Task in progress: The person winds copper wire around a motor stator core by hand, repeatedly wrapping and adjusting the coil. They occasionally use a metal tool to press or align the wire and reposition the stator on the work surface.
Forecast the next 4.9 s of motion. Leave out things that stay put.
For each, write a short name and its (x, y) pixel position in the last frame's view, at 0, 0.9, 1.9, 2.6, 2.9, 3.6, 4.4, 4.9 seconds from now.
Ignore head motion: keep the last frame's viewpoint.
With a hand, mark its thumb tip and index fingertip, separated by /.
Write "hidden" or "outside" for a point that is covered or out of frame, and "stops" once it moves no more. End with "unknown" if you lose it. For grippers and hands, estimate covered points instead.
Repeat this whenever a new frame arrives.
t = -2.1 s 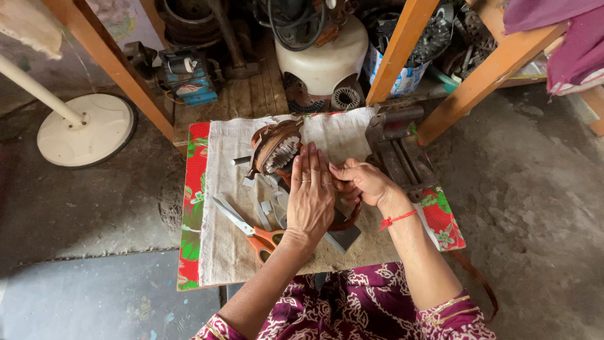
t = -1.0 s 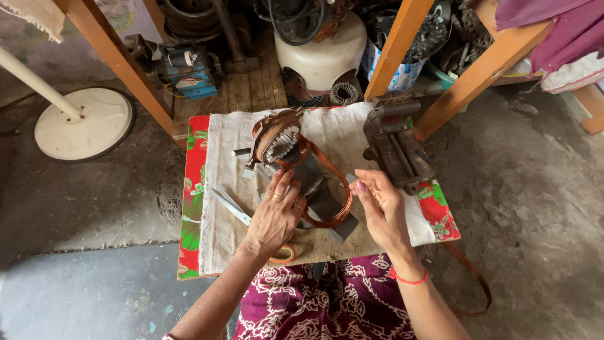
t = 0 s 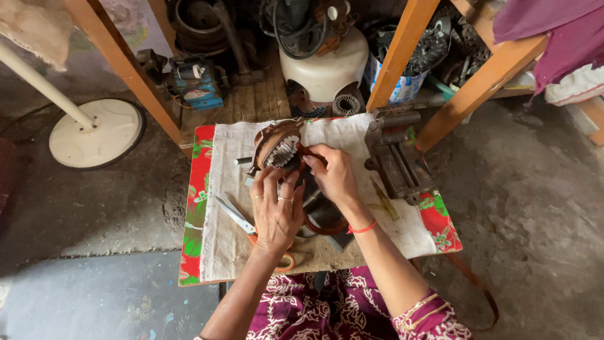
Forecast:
copper wire coil: (319, 200) (319, 198) (315, 202) (329, 181) (333, 186) (336, 179) (338, 186) (330, 176)
left hand: (298, 189)/(295, 172) (302, 173)/(248, 145) (276, 136)/(280, 130) (273, 137)/(279, 129) (273, 136)/(278, 128) (279, 138)/(284, 133) (275, 134)/(279, 133) (263, 125)/(275, 131)
right hand: (307, 155)/(306, 149) (302, 166)/(299, 157) (302, 160)/(303, 160) (298, 183)/(302, 177) (297, 155)/(297, 159) (299, 151)/(298, 153) (308, 156)/(298, 158) (309, 162)/(298, 153)

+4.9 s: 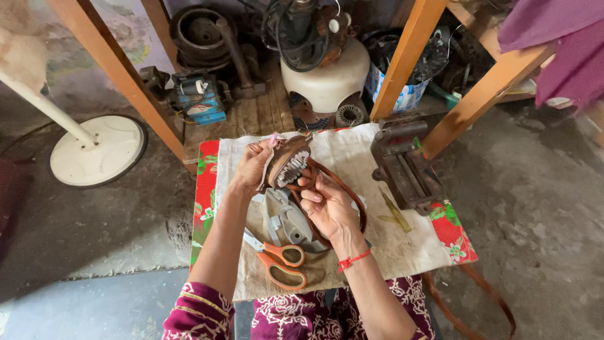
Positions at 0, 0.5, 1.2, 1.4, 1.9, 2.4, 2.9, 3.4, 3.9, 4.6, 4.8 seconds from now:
copper wire coil: (342, 191) (342, 192) (344, 196) (345, 195) (343, 198) (341, 195) (348, 194) (348, 192) (345, 194) (321, 211) (319, 209)
left hand: (273, 140)/(284, 146) (280, 143)/(285, 151) (273, 155)/(273, 149) (272, 159)/(273, 155) (275, 158)/(274, 154) (276, 157)/(278, 152) (264, 137)/(284, 145) (278, 139)/(287, 140) (282, 132)/(290, 145) (281, 137)/(290, 145) (283, 138)/(289, 145)
right hand: (321, 177)/(309, 168) (317, 173)/(311, 177) (315, 178)/(309, 172) (302, 188)/(304, 183) (289, 187)/(298, 182) (297, 187)/(299, 182) (296, 186)/(299, 180) (297, 186)/(301, 180) (294, 189)/(299, 184) (312, 163)/(311, 158) (314, 163)/(310, 157)

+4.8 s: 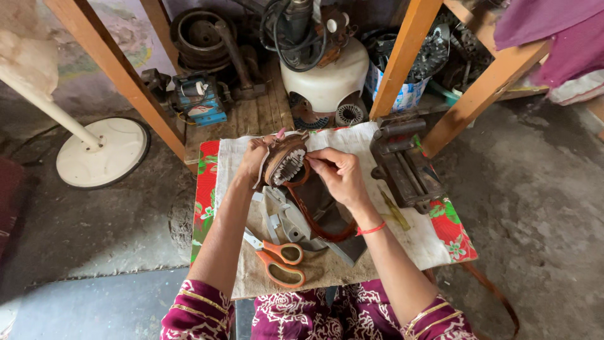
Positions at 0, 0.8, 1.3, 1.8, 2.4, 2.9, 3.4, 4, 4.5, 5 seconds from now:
copper wire coil: (316, 206) (314, 211) (315, 212) (312, 210) (338, 182) (337, 186) (337, 186) (336, 188) (338, 187) (325, 200)
left hand: (281, 138)/(287, 145) (274, 140)/(288, 138) (284, 153)/(284, 142) (277, 161)/(280, 143) (266, 150)/(272, 140) (269, 155)/(272, 146) (270, 157)/(273, 155) (276, 158)/(270, 164) (284, 156)/(285, 140) (278, 152)/(275, 147)
right hand: (311, 160)/(306, 155) (314, 180)/(309, 168) (301, 185)/(298, 180) (300, 185)/(297, 183) (290, 211)/(294, 178) (285, 214)/(291, 178) (286, 212)/(291, 177) (286, 214)/(292, 178) (294, 203)/(295, 177) (310, 188)/(300, 176)

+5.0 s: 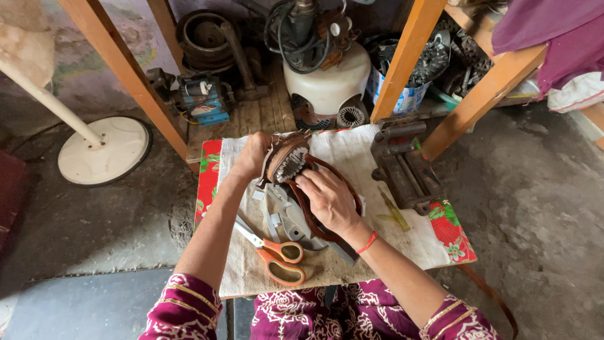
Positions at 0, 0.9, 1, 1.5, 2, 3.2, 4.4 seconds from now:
copper wire coil: (326, 200) (346, 215) (338, 223) (337, 221) (325, 212) (314, 207) (305, 174)
left hand: (279, 152)/(277, 147) (342, 197)/(344, 159) (339, 196)/(343, 162) (340, 212)/(343, 188) (325, 194)/(334, 182) (305, 185)/(310, 184) (305, 192)/(300, 176)
right hand: (311, 188)/(301, 176) (352, 185)/(342, 179) (346, 188)/(338, 191) (349, 208)/(349, 192) (330, 226)/(334, 200) (325, 216)/(325, 204) (322, 161)/(311, 151)

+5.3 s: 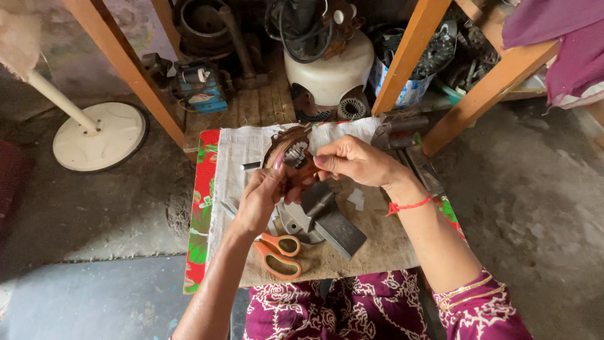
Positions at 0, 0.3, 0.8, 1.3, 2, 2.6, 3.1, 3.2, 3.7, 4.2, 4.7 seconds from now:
copper wire coil: (302, 175) (304, 176) (304, 175) (305, 173) (307, 176) (312, 161) (307, 160) (308, 160) (314, 159) (319, 156) (318, 156)
left hand: (282, 164)/(304, 181) (296, 169)/(301, 181) (287, 162)/(306, 184) (287, 156)/(299, 176) (297, 163)/(291, 176) (297, 155)/(291, 172) (297, 158)/(291, 171) (297, 156)/(290, 172) (296, 157)/(304, 168) (317, 145)/(309, 166) (313, 157)/(303, 156)
right hand: (318, 164)/(327, 182) (311, 163)/(313, 173) (309, 163)/(308, 173) (312, 159)/(298, 150) (293, 137)/(296, 148) (321, 181)/(309, 177) (310, 185)/(313, 178) (309, 185)/(314, 178) (297, 207)/(305, 185) (301, 191)/(304, 192) (296, 189)/(300, 188)

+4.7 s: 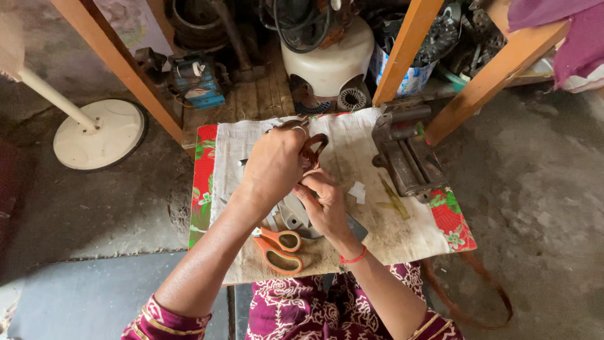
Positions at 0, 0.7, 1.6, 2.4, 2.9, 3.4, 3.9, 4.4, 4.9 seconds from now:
copper wire coil: (313, 151) (317, 159) (317, 159) (321, 162) (323, 159) (321, 158) (319, 157) (320, 160) (308, 172)
motor stator core in brown housing: (289, 127) (289, 127) (289, 127) (289, 127) (289, 127) (310, 141) (309, 138) (305, 139) (300, 144)
left hand: (308, 153)/(297, 151) (307, 161)/(303, 154) (308, 157)/(311, 147) (299, 164)/(311, 150) (261, 119)/(264, 95) (271, 156)/(281, 134) (281, 160)/(291, 153) (287, 159)/(296, 152) (282, 164)/(296, 152)
right hand: (291, 185)/(295, 184) (292, 180)/(291, 180) (297, 182)/(296, 189) (299, 182)/(299, 186) (297, 177)/(297, 182) (295, 177)/(296, 181) (294, 175)/(297, 181) (297, 177)/(302, 171) (325, 159)/(319, 142)

